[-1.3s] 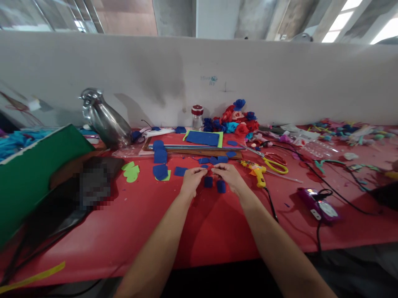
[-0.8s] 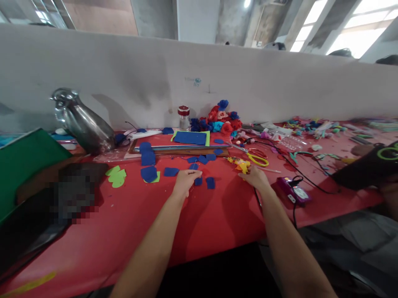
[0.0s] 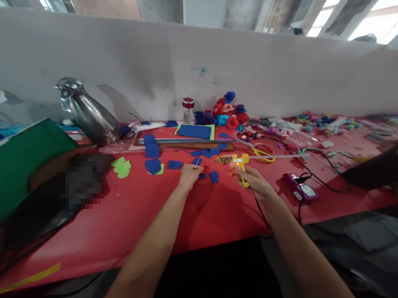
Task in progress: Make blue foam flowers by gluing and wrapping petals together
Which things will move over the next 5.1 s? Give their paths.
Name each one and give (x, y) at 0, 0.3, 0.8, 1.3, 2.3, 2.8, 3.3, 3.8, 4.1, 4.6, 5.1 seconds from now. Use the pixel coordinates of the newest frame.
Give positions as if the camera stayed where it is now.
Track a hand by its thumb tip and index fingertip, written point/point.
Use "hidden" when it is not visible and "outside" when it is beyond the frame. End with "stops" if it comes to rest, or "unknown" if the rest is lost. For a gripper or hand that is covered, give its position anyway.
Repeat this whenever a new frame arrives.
yellow hot glue gun: (241, 164) (233, 166) (226, 168) (223, 169) (225, 166) (238, 159) (244, 161) stops
red petal bud on wire stem: (206, 170) (206, 170) (205, 169) (205, 170) (205, 170) (205, 170) (201, 157) (202, 158) (201, 158) (207, 154) (205, 156)
left hand: (201, 169)/(204, 171) (202, 169)/(204, 171) (200, 171)/(203, 173) (201, 170)/(203, 172) (200, 171)/(203, 173) (201, 171)/(203, 173) (198, 156)/(194, 158) (200, 157)/(196, 159) (201, 159)/(197, 159) (194, 155)/(196, 154) (206, 159)/(202, 158)
right hand: (235, 168)/(233, 175) (228, 174)/(232, 179) (223, 176)/(229, 181) (221, 177)/(227, 182) (222, 174)/(227, 179) (232, 161)/(234, 170) (220, 159)/(220, 159) (205, 155)/(206, 156) (203, 159)/(206, 158) (210, 153)/(211, 154) (208, 155)/(209, 154)

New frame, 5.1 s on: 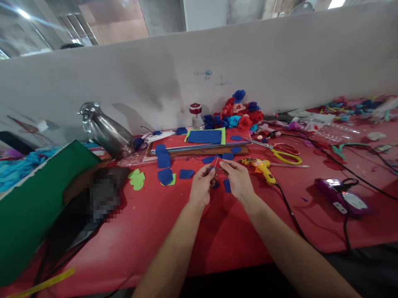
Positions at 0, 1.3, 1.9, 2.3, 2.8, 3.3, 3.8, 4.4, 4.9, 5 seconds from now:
left hand: (219, 168)/(214, 166) (213, 170)/(214, 164) (219, 169)/(217, 165) (219, 170)/(216, 168) (216, 168)/(212, 169) (216, 166)/(213, 169) (217, 168)/(213, 168) (212, 167)/(208, 171) (171, 161)/(169, 168) (162, 163)/(162, 168)
right hand: (220, 163)/(221, 161) (220, 163)/(222, 162) (217, 166)/(219, 165) (217, 166)/(219, 167) (214, 169)/(217, 170) (214, 167)/(216, 167) (216, 166)/(216, 167) (213, 170)/(217, 169) (216, 167)/(220, 168) (217, 167)/(221, 167)

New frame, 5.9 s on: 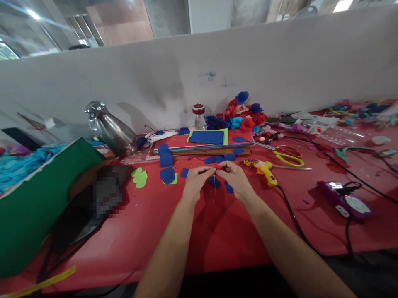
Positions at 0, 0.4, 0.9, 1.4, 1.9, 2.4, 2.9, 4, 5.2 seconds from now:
yellow hot glue gun: (264, 169) (264, 169) (264, 169) (264, 169) (264, 169) (264, 169) (264, 169) (260, 166) (248, 170)
red petal bud on wire stem: (216, 167) (212, 165) (214, 166) (214, 166) (213, 166) (213, 167) (218, 163) (216, 163) (221, 176)
left hand: (216, 170)/(216, 170) (211, 165)/(209, 166) (216, 166)/(212, 166) (214, 166)/(211, 168) (214, 166)/(210, 168) (211, 163)/(210, 165) (223, 169)/(219, 173) (217, 169)/(215, 165) (214, 175)/(219, 174)
right hand: (215, 171)/(220, 169) (214, 170)/(216, 168) (213, 170)/(215, 173) (212, 170)/(214, 173) (212, 171)/(213, 174) (214, 168)/(215, 171) (217, 167)/(218, 166) (253, 168)/(254, 166) (242, 174)/(246, 170)

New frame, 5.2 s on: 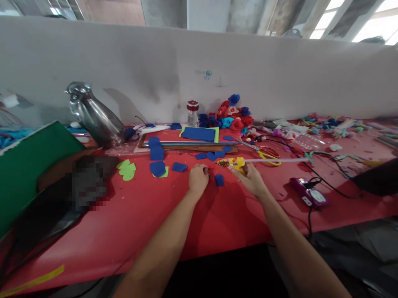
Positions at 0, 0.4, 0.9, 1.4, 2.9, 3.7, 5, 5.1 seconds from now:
yellow hot glue gun: (236, 165) (232, 169) (229, 169) (236, 166) (232, 165) (246, 162) (253, 166) (253, 166)
red petal bud on wire stem: (211, 171) (211, 172) (211, 172) (212, 171) (211, 170) (209, 168) (218, 147) (216, 147)
left hand: (204, 170)/(208, 169) (205, 169)/(209, 169) (205, 169)/(209, 169) (205, 170)/(208, 170) (204, 170)/(208, 169) (206, 166)/(209, 166) (185, 161)/(187, 152) (184, 160)/(187, 153)
right hand: (231, 169)/(234, 166) (229, 174)/(233, 173) (226, 175)/(230, 171) (231, 172)/(235, 169) (229, 171)/(233, 169) (240, 165)/(243, 164) (217, 154)/(213, 155) (213, 157)/(209, 158)

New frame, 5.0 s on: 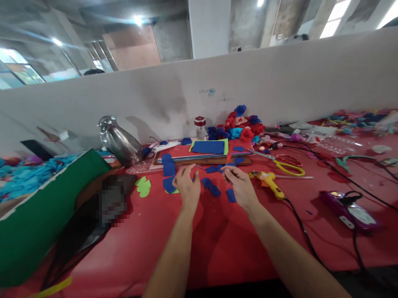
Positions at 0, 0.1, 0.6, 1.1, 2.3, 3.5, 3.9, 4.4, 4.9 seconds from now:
red petal bud on wire stem: (226, 161) (224, 161) (216, 170) (215, 171) (215, 174) stops
left hand: (195, 176)/(197, 167) (194, 175)/(196, 168) (195, 166)/(200, 165) (201, 180)/(199, 168) (215, 177)/(212, 175) stops
right hand: (225, 169)/(222, 170) (221, 172)/(218, 173) (215, 178)/(214, 181) (214, 179)/(213, 181) (216, 178)/(217, 184) (215, 180)/(218, 183) (216, 181)/(221, 184) (215, 181)/(218, 182) (214, 180)/(216, 182)

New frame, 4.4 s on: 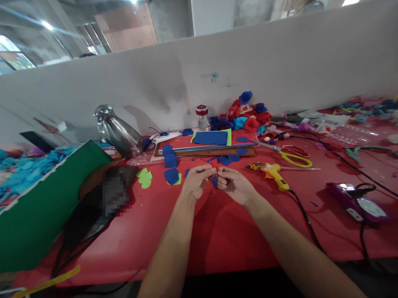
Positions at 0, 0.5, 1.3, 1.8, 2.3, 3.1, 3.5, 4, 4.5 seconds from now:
right hand: (217, 173)/(220, 174) (217, 172)/(219, 174) (215, 173)/(216, 174) (219, 168)/(219, 169) (216, 172)/(215, 173) (213, 174)/(213, 178) (214, 173)/(215, 177) stops

